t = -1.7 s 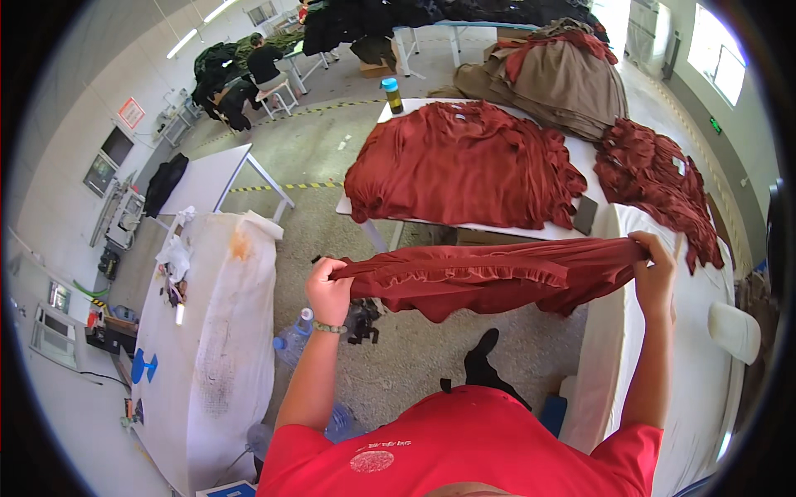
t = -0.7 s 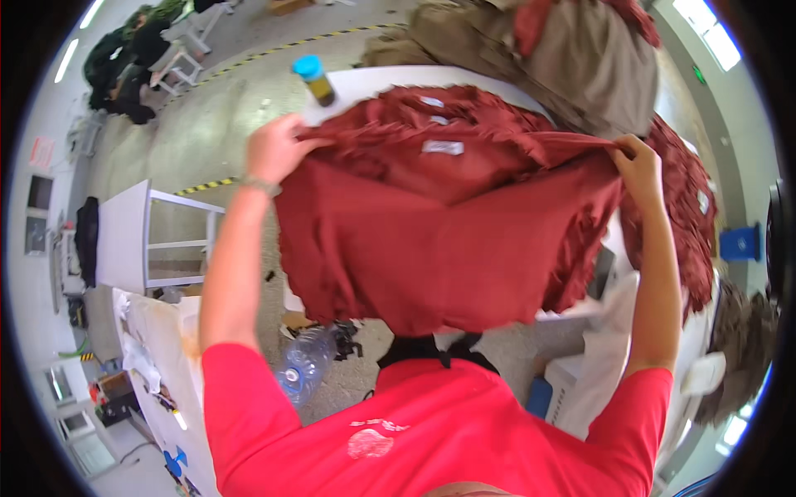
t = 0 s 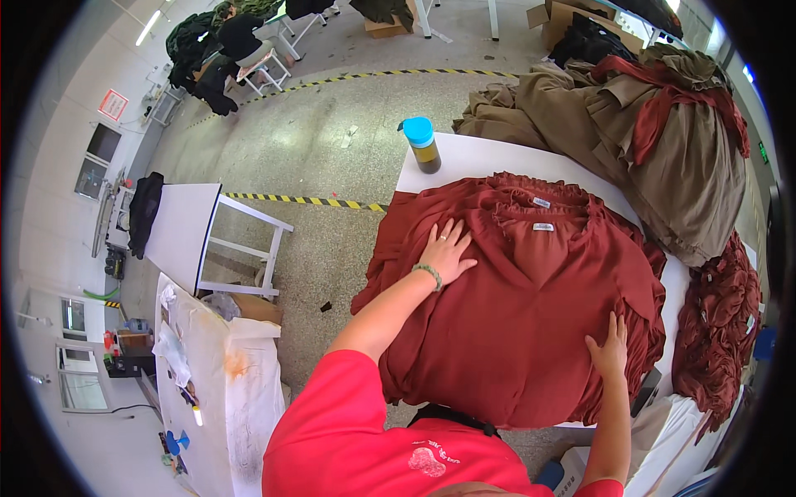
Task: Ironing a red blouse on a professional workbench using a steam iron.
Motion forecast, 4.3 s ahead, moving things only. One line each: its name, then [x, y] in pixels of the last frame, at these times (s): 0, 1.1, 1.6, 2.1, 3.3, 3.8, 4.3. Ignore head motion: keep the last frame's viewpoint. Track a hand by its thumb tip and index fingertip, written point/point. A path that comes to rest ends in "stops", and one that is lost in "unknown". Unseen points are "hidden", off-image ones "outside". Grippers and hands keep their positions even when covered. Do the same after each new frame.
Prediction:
red ruffled blouse: hidden hidden hidden hidden [720, 381] hidden outside
left hand: [472, 262]/[469, 232] [513, 444]/[514, 438] [520, 449]/[519, 443] [592, 456]/[591, 449] [697, 393]/[701, 386] [708, 451]/[705, 451] unknown

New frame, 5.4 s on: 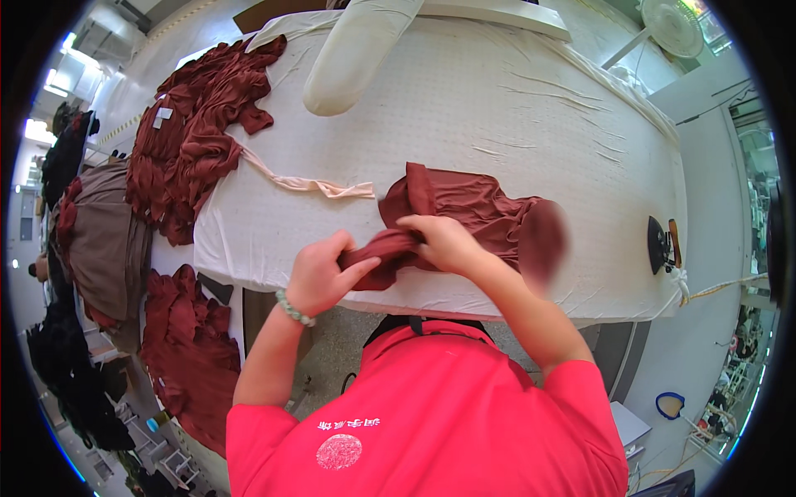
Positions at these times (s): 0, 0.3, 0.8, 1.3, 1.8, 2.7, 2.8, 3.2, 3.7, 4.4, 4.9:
red ruffled blouse: [460, 224] [465, 235] [476, 240] [486, 239] [465, 134] [458, 236] [466, 233] [525, 253] [553, 216] [538, 218] [562, 274]
pale pink fabric strip: [302, 184] [302, 184] [225, 208] [225, 218] stops
left hand: [373, 262]/[351, 256] [361, 216]/[349, 191] [240, 255]/[233, 253] [393, 278]/[390, 270] [181, 23]/[182, 27] [433, 253]/[431, 230] [447, 263]/[449, 242] [405, 272]/[408, 266] [514, 96]/[504, 74] [494, 243]/[495, 237] [582, 271]/[576, 274]
right hand: [415, 247]/[405, 223] [561, 230]/[558, 230] [594, 286]/[592, 278] [703, 306]/[702, 294] [751, 314]/[752, 305] [718, 239]/[715, 230] [716, 242]/[713, 232] [698, 255]/[695, 247] [702, 276]/[698, 268] [709, 257]/[705, 248] [711, 278]/[709, 271]

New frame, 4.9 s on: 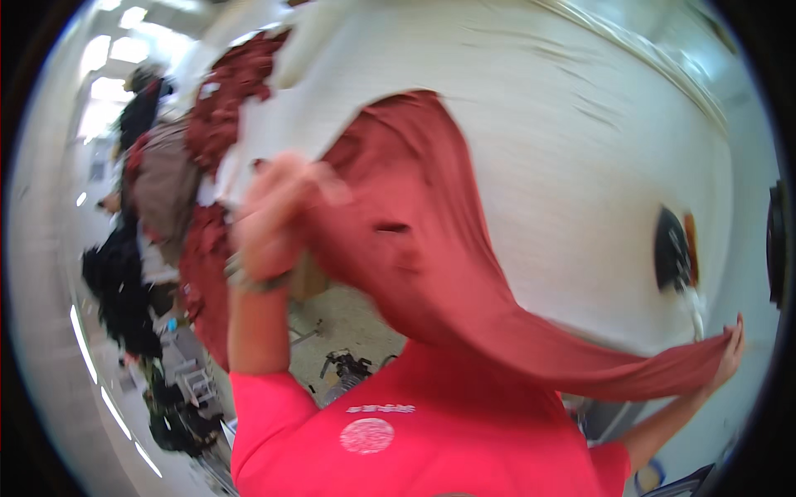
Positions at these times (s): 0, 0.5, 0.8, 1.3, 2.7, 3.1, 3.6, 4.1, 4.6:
red ruffled blouse: [410, 217] [360, 4] [400, 128] [395, 133] [363, 103] [391, 157] [392, 151] [410, 146] [417, 153]
left hand: [309, 185]/[320, 192] [216, 48]/[219, 43] [344, 206]/[339, 209] [357, 201]/[347, 211] [254, 102]/[264, 96] [342, 225]/[339, 226] [327, 206]/[330, 207] [341, 179]/[331, 189] [362, 211]/[355, 208]

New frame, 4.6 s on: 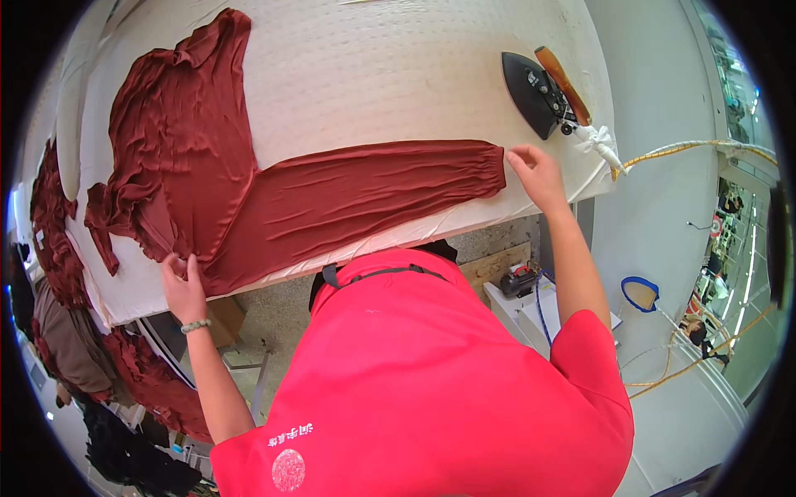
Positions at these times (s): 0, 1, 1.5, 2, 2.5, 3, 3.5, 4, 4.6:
red ruffled blouse: [205, 162] [191, 138] [194, 133] [194, 133] [219, 150] [234, 181] [234, 181] [234, 181] [190, 170]
black steam iron with wooden handle: [542, 93] [542, 93] [542, 93] [542, 93] [542, 93] [524, 84] [450, 95] [467, 97] [375, 121]
left hand: [196, 255]/[190, 257] [256, 160]/[249, 157] [256, 147]/[248, 149] [251, 145]/[245, 147] [457, 162]/[466, 133] [489, 153]/[494, 122] [492, 154]/[493, 126] [281, 148]/[278, 134] [249, 146]/[239, 140]
right hand: [504, 157]/[505, 153] [492, 126]/[498, 125] [493, 118]/[499, 118] [489, 116]/[497, 116] [483, 115]/[490, 113] [531, 77]/[536, 61] [468, 90]/[441, 67] [493, 96]/[464, 73] [385, 115]/[382, 98]

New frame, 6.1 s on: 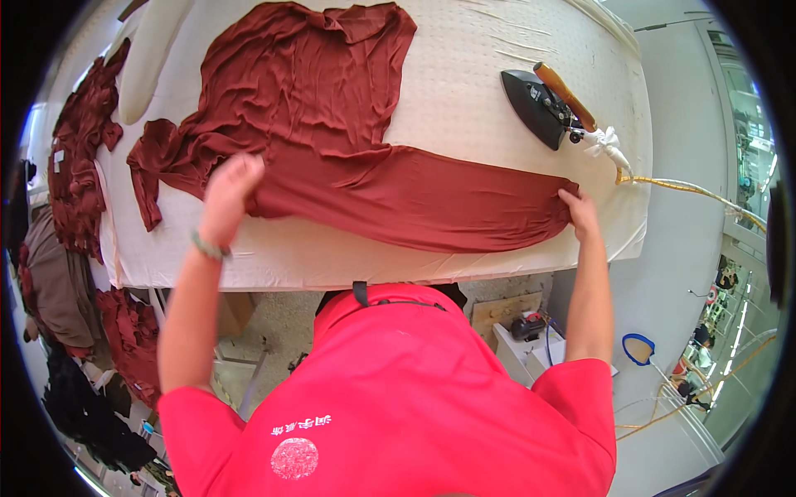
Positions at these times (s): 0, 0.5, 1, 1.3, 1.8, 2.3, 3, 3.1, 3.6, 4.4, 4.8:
red ruffled blouse: [311, 124] [374, 93] [391, 165] [402, 178] [384, 189] [360, 202] [356, 202] [352, 196] [378, 194] [455, 175] [641, 277]
black steam iron with wooden handle: [545, 106] [545, 106] [545, 106] [545, 106] [539, 105] [501, 161] [481, 186] [446, 206] [537, 215] [611, 163] [632, 170]
left hand: [261, 162]/[261, 172] [274, 173]/[277, 187] [328, 236]/[318, 250] [331, 258]/[323, 266] [332, 259]/[329, 267] [341, 265]/[343, 273] [345, 282]/[344, 286] [341, 282]/[340, 285] [299, 289]/[304, 291] [322, 206]/[317, 200] [652, 374]/[646, 365]
right hand: [560, 186]/[560, 181] [656, 143]/[654, 146] [596, 187]/[597, 191] [591, 196]/[594, 198] [549, 105]/[565, 81] [507, 158]/[519, 134] [480, 185]/[503, 170] [452, 222]/[467, 193] [529, 223]/[543, 211] [613, 151]/[619, 149] [605, 104]/[606, 81]

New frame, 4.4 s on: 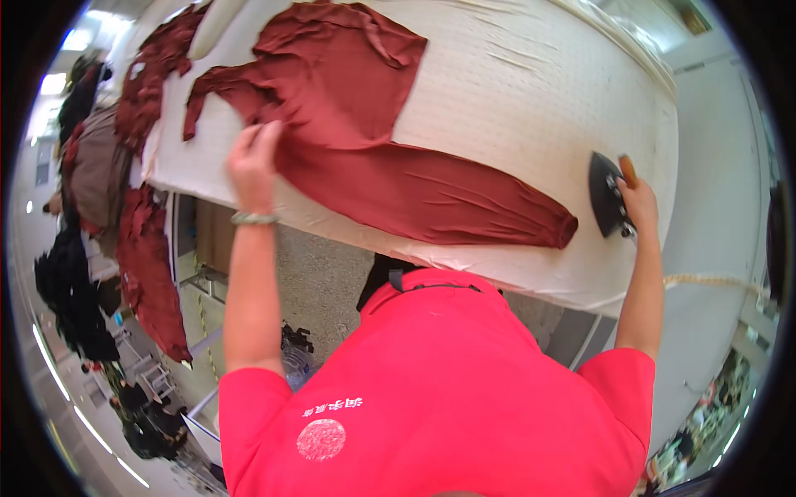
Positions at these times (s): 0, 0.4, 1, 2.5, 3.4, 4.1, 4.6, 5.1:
red ruffled blouse: [342, 106] [511, 208] [392, 172] [320, 123] [303, 133] [239, 42] [282, 101] [286, 111]
left hand: [270, 126]/[273, 125] [553, 426]/[550, 410] [228, 88]/[220, 91] [264, 180]/[272, 174] [291, 182]/[303, 182] [198, 74]/[206, 62] [253, 160]/[258, 167] [243, 166]/[248, 165]
right hand: [617, 182]/[628, 184] [567, 88]/[569, 64] [562, 28]/[553, 11] [560, 258]/[563, 259] [608, 267]/[598, 258] [554, 136]/[562, 116] [527, 210]/[533, 198] [519, 232]/[523, 218]

